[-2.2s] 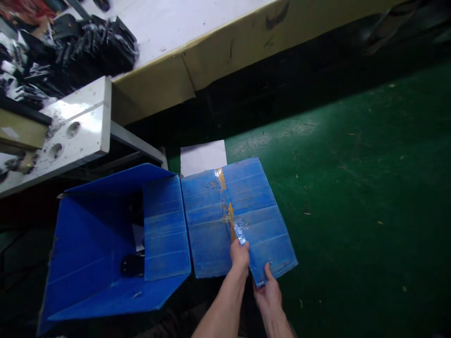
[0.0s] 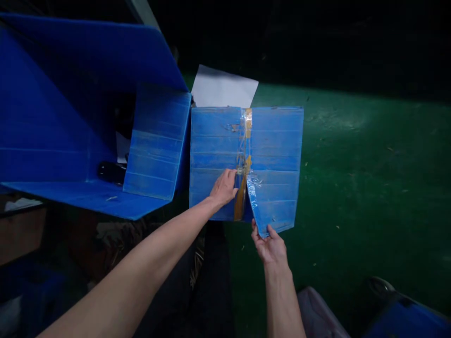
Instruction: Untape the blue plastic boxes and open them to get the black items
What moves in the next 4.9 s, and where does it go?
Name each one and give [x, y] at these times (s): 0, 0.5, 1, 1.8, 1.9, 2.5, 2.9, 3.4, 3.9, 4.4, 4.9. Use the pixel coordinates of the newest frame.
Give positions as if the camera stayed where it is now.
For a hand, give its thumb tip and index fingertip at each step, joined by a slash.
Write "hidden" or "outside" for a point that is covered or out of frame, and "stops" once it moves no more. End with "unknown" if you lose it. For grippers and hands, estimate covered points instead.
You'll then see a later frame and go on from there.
taped blue corrugated plastic box: [245, 166] [243, 166] [236, 172] [238, 176] [238, 176] [243, 175] [248, 172] [245, 171] [243, 170] [246, 171] [243, 174]
left hand: [237, 188]/[238, 175] [256, 236]/[261, 228] [220, 219]/[224, 207] [235, 181]/[233, 171] [238, 175]/[236, 170] [246, 165]/[239, 167] [243, 163]/[237, 169] [245, 163]/[238, 169] [244, 163]/[236, 161] [242, 160]/[247, 155] [245, 157]/[240, 154]
right hand: [266, 226]/[265, 219] [267, 231]/[265, 220] [249, 217]/[256, 214] [242, 172]/[246, 175] [239, 172]/[244, 175] [238, 174]/[236, 172] [240, 190]/[248, 182] [245, 208]/[258, 177] [244, 214]/[261, 189] [258, 222]/[259, 196] [247, 216]/[251, 194]

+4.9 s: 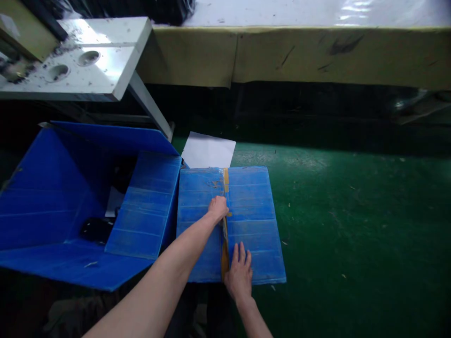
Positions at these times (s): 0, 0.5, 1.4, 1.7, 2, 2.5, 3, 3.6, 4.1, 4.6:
taped blue corrugated plastic box: [228, 223] [226, 225] [232, 213] [232, 203] [229, 203] [233, 207] [230, 200] [230, 190] [230, 187] [230, 199]
long strip of clear and brown packing tape: [225, 216] [220, 216] [226, 203] [226, 196] [226, 196] [227, 199] [227, 194] [226, 177] [225, 177] [222, 190]
left hand: [228, 207]/[224, 204] [222, 209]/[221, 210] [223, 189]/[224, 198] [224, 188]/[226, 195] [221, 189]/[225, 191] [222, 185]/[220, 186] [221, 180]/[220, 183] [222, 174]/[223, 179] stops
right hand: [236, 273]/[237, 246] [229, 275]/[235, 245] [235, 200]/[233, 205] [221, 179]/[225, 184] [215, 183]/[219, 184] [226, 183]/[225, 182] [223, 172]/[224, 172] [224, 168]/[224, 170] [217, 168]/[219, 168] [234, 199]/[224, 192]

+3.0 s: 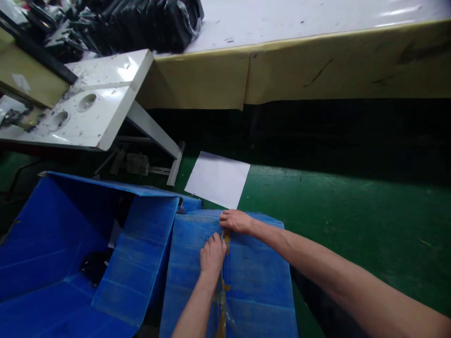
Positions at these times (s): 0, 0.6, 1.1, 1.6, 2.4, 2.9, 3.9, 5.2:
taped blue corrugated plastic box: [227, 277] [228, 264] [229, 258] [227, 277] [268, 305] [274, 332] [278, 329] [263, 332]
long strip of clear and brown packing tape: [223, 268] [226, 239] [225, 237] [218, 258] [220, 283] [221, 310] [221, 310] [223, 291]
left hand: [220, 240]/[219, 241] [220, 233]/[222, 237] [218, 230]/[221, 233] [218, 232]/[219, 234] [240, 259]/[237, 258] [279, 334]/[264, 315] outside outside
right hand: [224, 228]/[225, 228] [225, 224]/[225, 224] [217, 220]/[219, 221] [233, 274]/[223, 258] [401, 326]/[373, 331] outside/[354, 321] [361, 307]/[348, 300] [282, 322]/[279, 307]

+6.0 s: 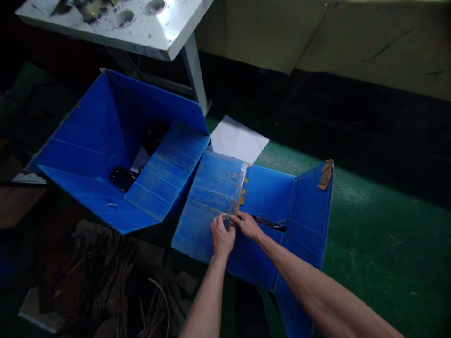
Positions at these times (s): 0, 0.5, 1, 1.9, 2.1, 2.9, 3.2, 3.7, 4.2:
taped blue corrugated plastic box: [247, 228] [253, 225] [252, 220] [241, 218] [242, 218] [238, 211] [237, 213] [237, 212] [234, 211]
long strip of clear and brown packing tape: [233, 212] [235, 217] [239, 204] [237, 208] [238, 210] [231, 209] [227, 210] [229, 212] [226, 211]
left hand: [229, 225]/[225, 216] [231, 219]/[232, 221] [241, 208]/[236, 215] [238, 223]/[242, 219] [237, 227]/[241, 221] [234, 214]/[230, 219] [231, 215]/[229, 220] [231, 217]/[230, 221] [227, 211]/[224, 214]
right hand: [229, 216]/[231, 221] [236, 219]/[239, 223] [236, 228]/[238, 220] [234, 198]/[235, 205] [235, 198]/[235, 204] [231, 207]/[228, 210] stops

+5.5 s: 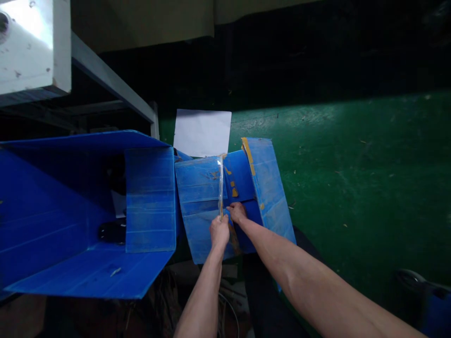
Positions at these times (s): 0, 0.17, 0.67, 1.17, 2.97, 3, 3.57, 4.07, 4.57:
taped blue corrugated plastic box: [233, 203] [233, 202] [234, 202] [234, 205] [235, 215] [234, 214] [232, 213] [232, 215] [227, 218]
long strip of clear and brown packing tape: [221, 207] [220, 204] [228, 205] [231, 211] [227, 216] [226, 215] [223, 214] stops
small crumpled scrap of tape: hidden hidden hidden hidden hidden hidden [214, 215] [208, 219] [212, 225]
left hand: [224, 215]/[228, 221] [223, 214]/[225, 219] [229, 212]/[228, 216] [230, 247]/[227, 244] [210, 229]/[215, 223] [208, 228]/[214, 222] [191, 222]/[191, 224] [191, 224]/[193, 229] [187, 220]/[184, 217]
right hand: [225, 206]/[227, 207] [226, 206]/[228, 207] [230, 227]/[229, 217] [231, 229]/[233, 226] [234, 232]/[233, 232] [234, 232]/[232, 232] [229, 228]/[227, 214] [201, 230]/[202, 224] [197, 235]/[205, 240]

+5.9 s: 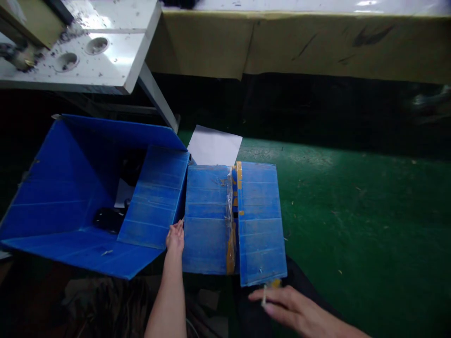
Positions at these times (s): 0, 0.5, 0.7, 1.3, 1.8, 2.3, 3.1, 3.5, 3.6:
taped blue corrugated plastic box: [234, 222] [239, 221] [245, 217] [249, 212] [253, 207] [258, 205] [250, 203] [248, 207] [246, 210]
long strip of clear and brown packing tape: [230, 222] [235, 213] [239, 213] [243, 203] [245, 194] [252, 197] [242, 206] [240, 212] [242, 214]
small crumpled scrap of tape: [269, 291] [292, 222] stops
left hand: [175, 218]/[178, 219] [238, 217]/[236, 221] [236, 218]/[237, 221] [235, 214]/[227, 205] [229, 214]/[229, 196] [224, 214]/[223, 193] [230, 213]/[218, 197] [230, 211]/[219, 196] [232, 210]/[221, 193]
right hand: [265, 302]/[253, 302] [254, 227]/[248, 219] [239, 217]/[239, 214] [231, 204]/[232, 212] [232, 192]/[232, 199] [238, 181]/[237, 187] [236, 232]/[231, 215] [240, 236]/[231, 232] [239, 243]/[235, 244]

